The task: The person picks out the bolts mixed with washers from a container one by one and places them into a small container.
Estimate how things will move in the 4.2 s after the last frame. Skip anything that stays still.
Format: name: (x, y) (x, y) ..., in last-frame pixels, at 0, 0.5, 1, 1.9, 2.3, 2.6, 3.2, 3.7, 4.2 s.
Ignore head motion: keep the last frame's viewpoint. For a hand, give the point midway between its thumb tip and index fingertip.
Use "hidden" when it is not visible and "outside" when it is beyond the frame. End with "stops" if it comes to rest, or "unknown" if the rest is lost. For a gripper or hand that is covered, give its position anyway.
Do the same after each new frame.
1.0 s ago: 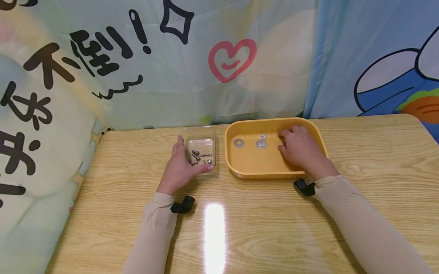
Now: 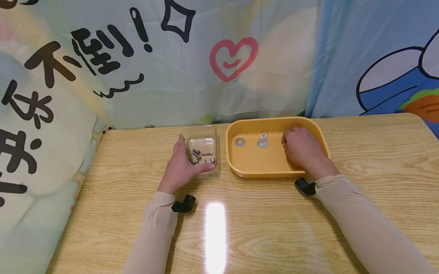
small metal bolt: hidden hidden hidden (272, 141) (262, 142) (258, 143) (243, 145) (234, 145) (223, 147)
right hand: (295, 144) (296, 143) (295, 142) (284, 140) (276, 141) (271, 142) (257, 144) (249, 145) (238, 147)

